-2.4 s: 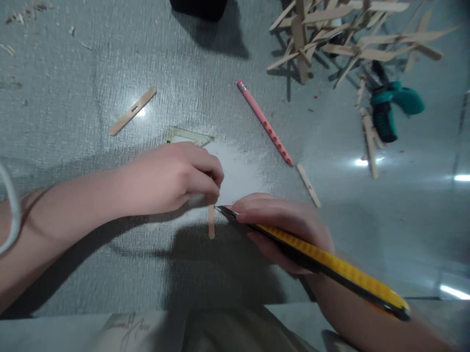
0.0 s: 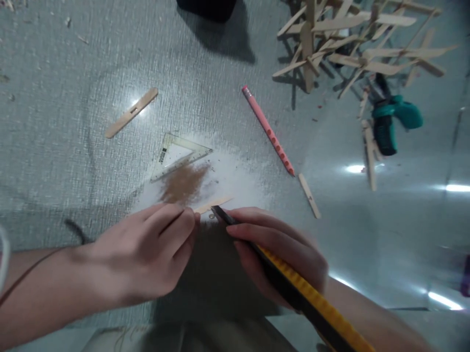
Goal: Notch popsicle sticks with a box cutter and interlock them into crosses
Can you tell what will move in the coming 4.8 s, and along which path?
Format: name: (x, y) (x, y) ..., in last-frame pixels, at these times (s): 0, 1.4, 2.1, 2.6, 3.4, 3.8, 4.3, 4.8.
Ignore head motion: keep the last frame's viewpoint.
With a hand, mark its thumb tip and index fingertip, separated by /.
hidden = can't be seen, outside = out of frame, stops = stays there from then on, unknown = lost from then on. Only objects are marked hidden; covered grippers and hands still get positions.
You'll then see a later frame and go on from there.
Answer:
yellow and black box cutter: (290, 284) (269, 289) (268, 288) (269, 289) (271, 289) (262, 292) (273, 296) (263, 294)
right hand: (237, 242)/(225, 237) (231, 242)/(217, 238) (232, 242)/(216, 239) unknown

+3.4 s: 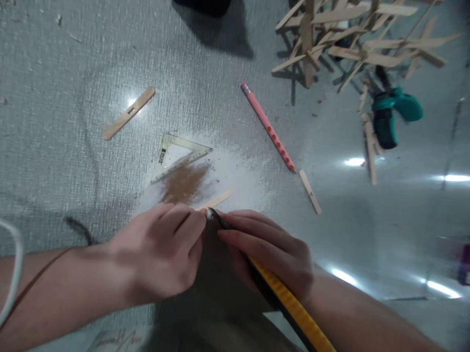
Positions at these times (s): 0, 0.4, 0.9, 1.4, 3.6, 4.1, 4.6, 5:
yellow and black box cutter: (275, 288) (267, 291) (277, 295) (267, 293) (297, 281) (291, 278) (278, 290) (283, 288)
wooden popsicle stick: (209, 204) (208, 204) (206, 205) (207, 204) (205, 213) (205, 213) stops
left hand: (199, 226)/(192, 247) (198, 230)/(195, 240) (198, 227)/(195, 236) (200, 228)/(197, 236) (195, 204)/(187, 215) (194, 196)/(185, 215) (195, 202)/(195, 210) (192, 200)/(191, 213)

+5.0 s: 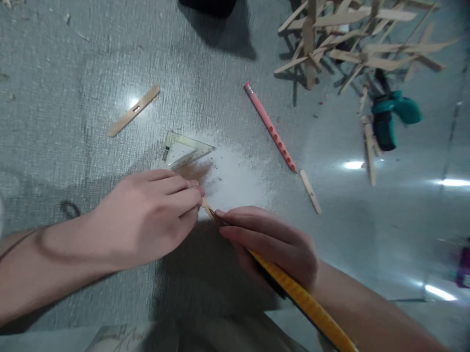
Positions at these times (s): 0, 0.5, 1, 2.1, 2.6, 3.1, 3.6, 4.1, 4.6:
yellow and black box cutter: (285, 284) (288, 280) (300, 283) (336, 292) (265, 281) (240, 256) (215, 250) (215, 249) (208, 244)
wooden popsicle stick: (206, 206) (206, 208) (206, 206) (208, 203) (202, 197) (199, 194) (202, 192) stops
left hand: (195, 196)/(194, 210) (196, 198)/(191, 216) (194, 201)/(191, 211) (191, 197)/(188, 204) (188, 201)/(184, 204) (179, 196)/(175, 206) stops
right hand: (236, 241)/(220, 237) (235, 236)/(218, 231) (244, 237)/(227, 231) (260, 255)/(252, 220) (236, 257)/(229, 227) (234, 263)/(237, 222) (212, 261)/(203, 219) (212, 259)/(205, 217) (209, 256)/(204, 211)

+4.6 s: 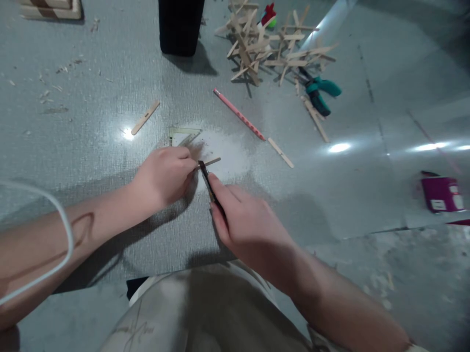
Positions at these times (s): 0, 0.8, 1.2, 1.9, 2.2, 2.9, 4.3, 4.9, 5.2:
yellow and black box cutter: (214, 198) (210, 190) (238, 187) (255, 173) (248, 175) (253, 170) (237, 182) (231, 191) (228, 190)
wooden popsicle stick: (203, 164) (204, 164) (202, 163) (214, 176) (218, 190) (218, 186) (211, 171) (206, 173) (207, 174)
left hand: (188, 169)/(185, 181) (188, 167)/(186, 177) (188, 164)/(185, 175) (198, 174)/(205, 179) (209, 194)/(207, 197) (216, 200)/(198, 192) (197, 174)/(215, 176) (204, 179)/(206, 176) (206, 181)/(210, 180)
right hand: (217, 204)/(206, 176) (216, 203)/(207, 175) (236, 200)/(229, 170) (250, 182)/(244, 166) (231, 185)/(240, 162) (231, 180)/(246, 157) (214, 194)/(225, 179) (206, 200)/(218, 191) (207, 199)/(219, 191)

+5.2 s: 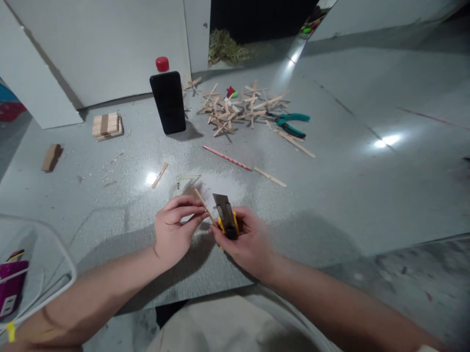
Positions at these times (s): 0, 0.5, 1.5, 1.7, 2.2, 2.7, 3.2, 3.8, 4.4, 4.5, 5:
yellow and black box cutter: (226, 218) (228, 216) (228, 218) (229, 215) (233, 209) (232, 210) (232, 207) stops
left hand: (206, 213)/(206, 212) (208, 215)/(207, 212) (204, 212)/(205, 218) (203, 213)/(203, 217) (201, 206)/(200, 207) (203, 204)/(196, 205) (204, 204)/(197, 205) (122, 160)/(109, 168) (209, 217)/(206, 208) (210, 217)/(205, 209) (199, 208)/(197, 211)
right hand: (211, 227)/(220, 220) (212, 225)/(223, 218) (212, 228)/(222, 219) (212, 227)/(222, 221) (214, 218)/(226, 211) (214, 218)/(225, 209) (215, 214)/(225, 208) (215, 213)/(228, 208) stops

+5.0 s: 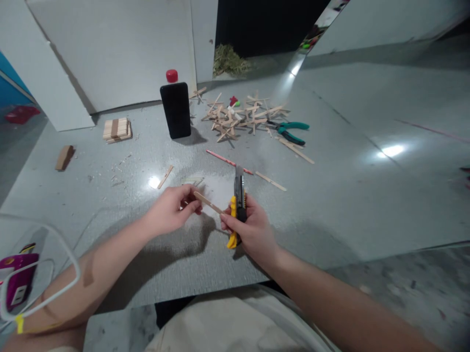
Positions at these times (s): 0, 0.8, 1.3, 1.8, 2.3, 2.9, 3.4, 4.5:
yellow and black box cutter: (238, 206) (236, 207) (234, 208) (226, 211) (233, 207) (234, 207) (237, 208) (256, 154)
wooden popsicle stick: (210, 203) (209, 209) (210, 213) (208, 215) (208, 211) (208, 209) (211, 208) (203, 208)
left hand: (203, 207)/(202, 209) (210, 213)/(210, 206) (203, 208)/(207, 212) (202, 210)/(201, 215) (204, 209)/(207, 209) (208, 214)/(208, 207) (211, 216)/(204, 208) (211, 208)/(201, 213)
right hand: (217, 214)/(231, 210) (216, 218)/(229, 212) (218, 218)/(228, 216) (216, 223)/(222, 217) (217, 217)/(229, 210) (218, 215)/(231, 209) (221, 215)/(232, 209) (262, 163)/(255, 157)

